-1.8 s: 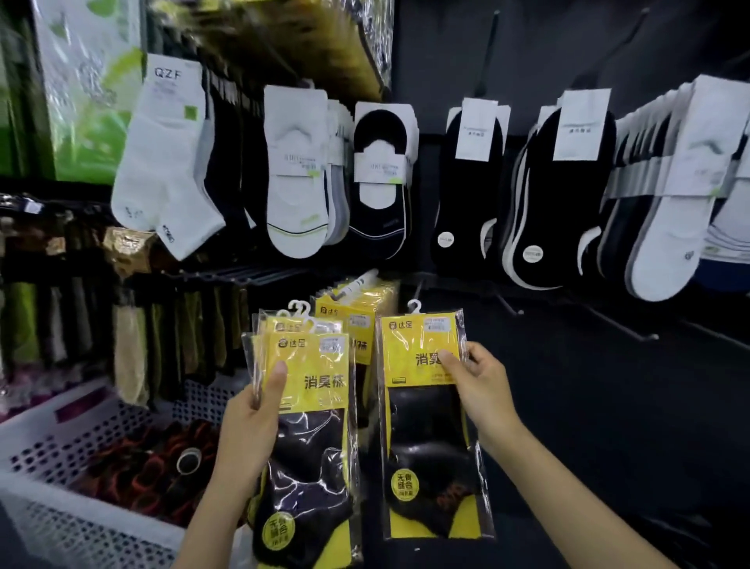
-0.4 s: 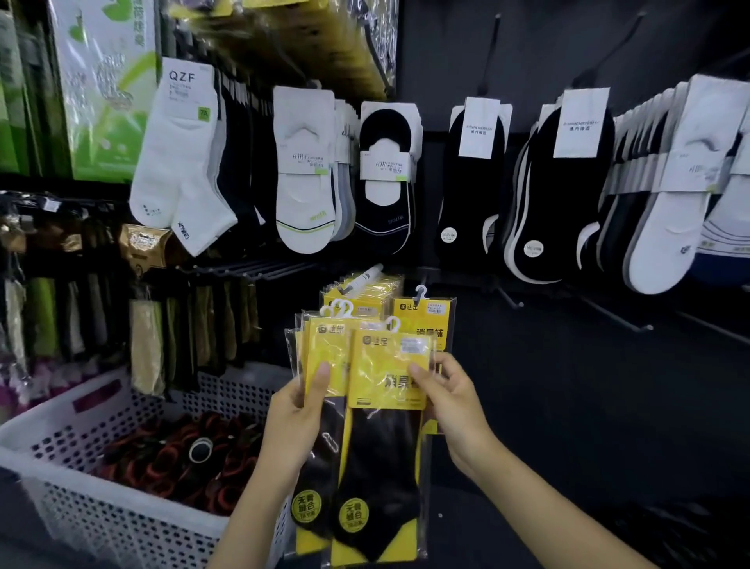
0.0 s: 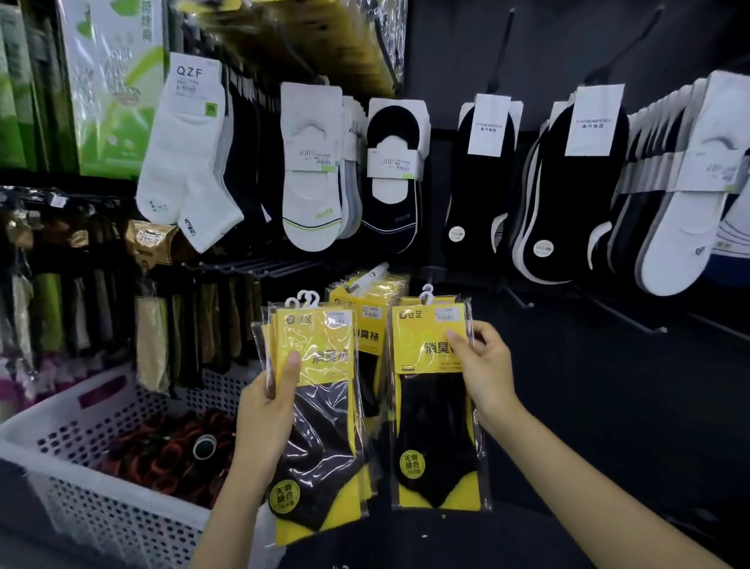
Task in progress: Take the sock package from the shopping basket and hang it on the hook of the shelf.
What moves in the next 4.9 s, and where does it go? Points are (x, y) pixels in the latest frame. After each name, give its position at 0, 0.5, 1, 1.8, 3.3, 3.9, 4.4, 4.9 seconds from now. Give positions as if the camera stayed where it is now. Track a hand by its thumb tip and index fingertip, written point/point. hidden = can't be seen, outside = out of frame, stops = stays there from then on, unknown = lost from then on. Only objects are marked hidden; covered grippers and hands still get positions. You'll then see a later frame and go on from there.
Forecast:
black sock pack with yellow card: (436, 405) (425, 369) (433, 345) hidden hidden hidden hidden hidden
black sock pack with yellow card: (319, 422) (319, 422) (361, 440) (436, 402) (434, 305) hidden hidden hidden
black sock pack with yellow card: hidden hidden hidden (325, 430) (438, 416) (425, 366) (428, 351) hidden
grey SNRG sock pack: hidden hidden hidden hidden (342, 425) (329, 420) (370, 443) (441, 411)
left hand: (297, 355)/(274, 400) (301, 356)/(287, 405) (354, 374)/(360, 376) (297, 358)/(280, 403) (311, 354)/(305, 402) (296, 354)/(311, 394) (347, 370)/(370, 383) (400, 398)/(403, 373)
right hand: (449, 329)/(450, 323) (461, 341)/(472, 339) (389, 368)/(394, 366) (445, 334)/(448, 336) (466, 354)/(465, 351) (450, 335)/(455, 338) (398, 386)/(392, 383) (471, 365)/(468, 364)

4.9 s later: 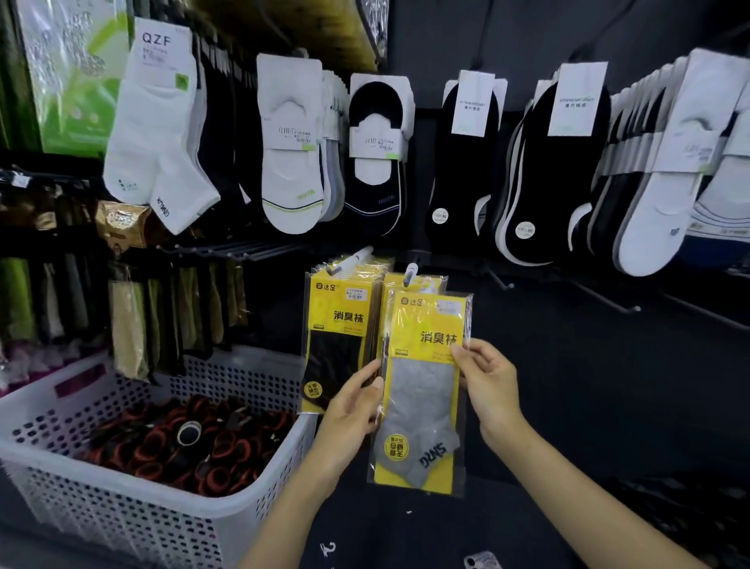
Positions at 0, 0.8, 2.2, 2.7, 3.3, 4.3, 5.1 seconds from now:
grey SNRG sock pack: (422, 391) (415, 409) (415, 409) (415, 409) (415, 409) (415, 409) hidden
black sock pack with dark logo: hidden hidden outside outside outside (426, 409) (412, 342)
plain grey sock pack: hidden hidden hidden hidden hidden (338, 415) (311, 396)
left hand: (382, 379)/(385, 355) (397, 491)/(386, 467) outside outside outside (311, 341)/(319, 369) (278, 331)/(301, 340)
right hand: (452, 346)/(449, 345) (468, 480)/(472, 472) outside outside outside (448, 340)/(448, 338) (429, 306)/(430, 311)

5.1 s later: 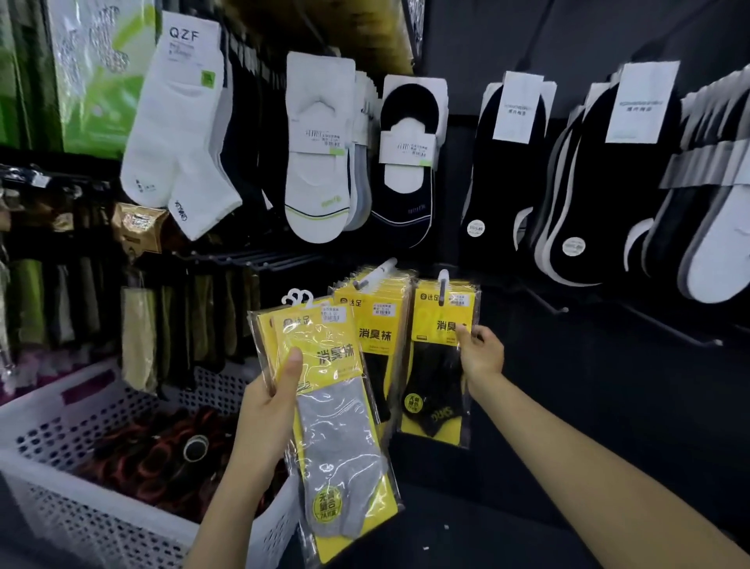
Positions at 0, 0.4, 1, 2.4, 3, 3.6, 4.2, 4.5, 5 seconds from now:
plain grey sock pack: (334, 428) (358, 437) (456, 439) (451, 337) hidden hidden hidden hidden hidden
black sock pack with orange logo: hidden hidden (350, 440) (387, 470) (454, 401) (440, 362) (448, 316) hidden hidden
plain white sock pack: hidden hidden hidden (333, 364) (343, 430) (341, 431) (423, 446) (460, 417) (443, 387)
left hand: (300, 351)/(324, 361) (326, 352)/(336, 378) (323, 355)/(299, 403) (375, 375)/(373, 379) (319, 354)/(327, 379) (319, 352)/(312, 404) (394, 381)/(408, 375) (417, 396)/(414, 361) (421, 364)/(413, 347)
right hand: (459, 325)/(460, 331) (429, 355)/(418, 352) (482, 362)/(476, 362) (420, 378)/(419, 378) (472, 328)/(471, 330) (467, 325)/(480, 329) (451, 377)/(441, 385) (492, 350)/(486, 362) (464, 331)/(463, 345)

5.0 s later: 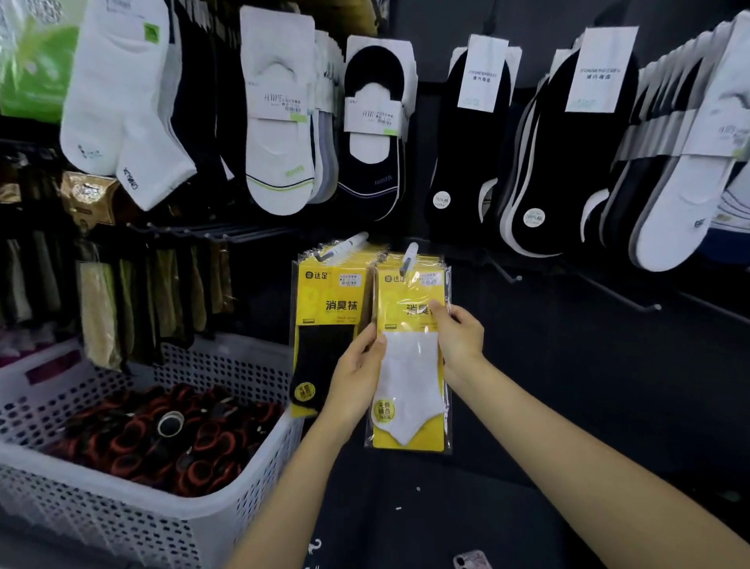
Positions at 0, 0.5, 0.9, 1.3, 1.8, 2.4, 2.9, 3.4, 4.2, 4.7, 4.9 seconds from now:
plain white sock pack: (410, 358) (404, 330) (406, 310) (406, 310) (406, 310) (406, 310) (406, 310) (406, 310) hidden hidden hidden
black sock pack with yellow card: hidden hidden hidden outside outside outside (403, 496) (371, 449) (394, 381) (400, 322) (400, 322)
black sock pack with white logo: hidden hidden hidden hidden hidden hidden hidden (329, 369) (287, 405) (306, 419) (333, 433)
left hand: (384, 334)/(378, 318) (384, 352)/(370, 336) outside/(367, 568) outside outside outside (345, 401)/(329, 384) (342, 351)/(349, 345) (258, 326)/(266, 318) (283, 335)/(292, 320) (313, 345)/(320, 336)
right hand: (429, 303)/(427, 316) (447, 352)/(444, 350) outside outside outside outside (469, 500)/(455, 463) (412, 375)/(409, 370) (420, 318)/(419, 325) (413, 323)/(413, 328) (366, 346)/(366, 349)

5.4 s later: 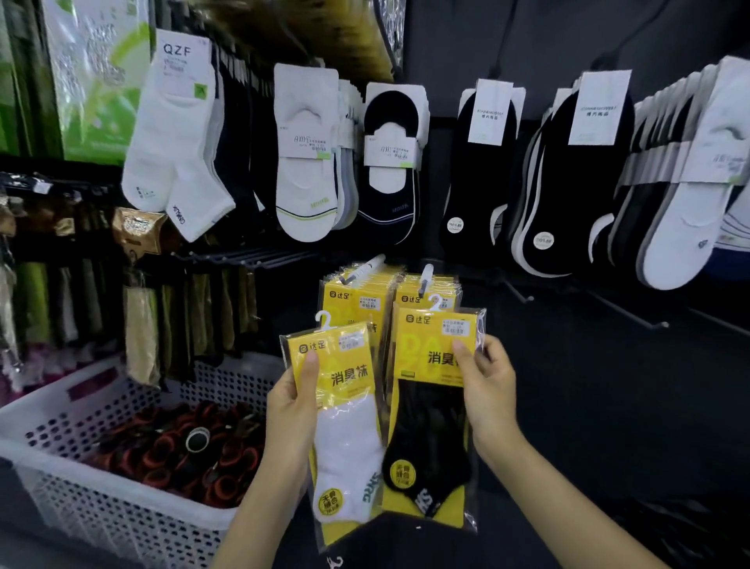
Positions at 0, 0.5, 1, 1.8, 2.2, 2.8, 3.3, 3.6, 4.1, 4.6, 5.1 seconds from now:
black sock pack with white logo: (432, 417) (424, 372) (421, 349) hidden hidden hidden hidden hidden hidden hidden hidden
white sock pack with green logo: (340, 432) (332, 433) (351, 443) (417, 397) (418, 366) (415, 411) stops
left hand: (316, 352)/(336, 353) (301, 350)/(321, 356) (331, 359)/(350, 360) (386, 394)/(383, 371) (386, 414)/(378, 397) outside outside outside outside outside outside
right hand: (456, 340)/(455, 338) (441, 316)/(444, 324) (395, 362)/(393, 359) (436, 322)/(433, 327) (444, 341)/(452, 343) outside outside outside outside outside outside

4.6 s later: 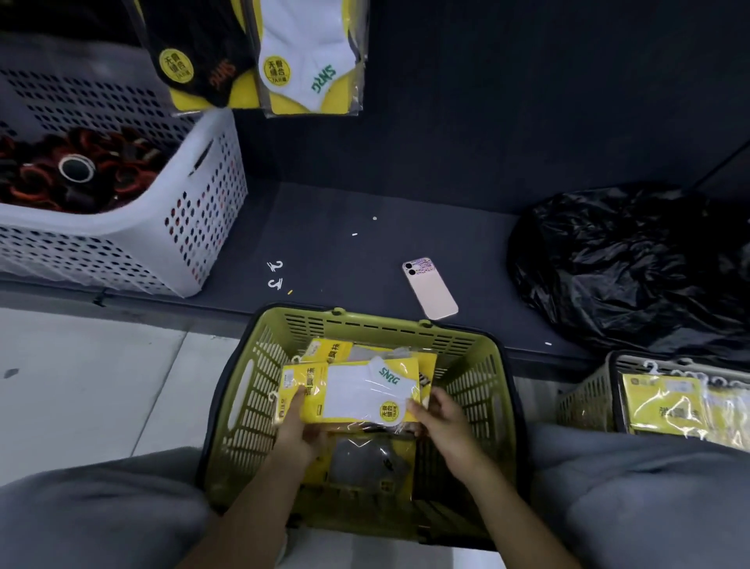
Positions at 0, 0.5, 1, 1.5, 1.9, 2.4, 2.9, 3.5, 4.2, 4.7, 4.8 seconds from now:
white sock pack with green logo: (349, 392) (342, 361) (390, 312) (339, 133) (313, 37) (298, 11) outside outside hidden hidden hidden
left hand: (313, 387)/(318, 398) (328, 348)/(331, 340) (419, 285)/(342, 178) (271, 31)/(277, 9) outside outside outside outside outside outside outside
right hand: (407, 404)/(410, 396) (417, 396)/(417, 383) (419, 242)/(409, 213) outside outside outside outside outside outside outside outside

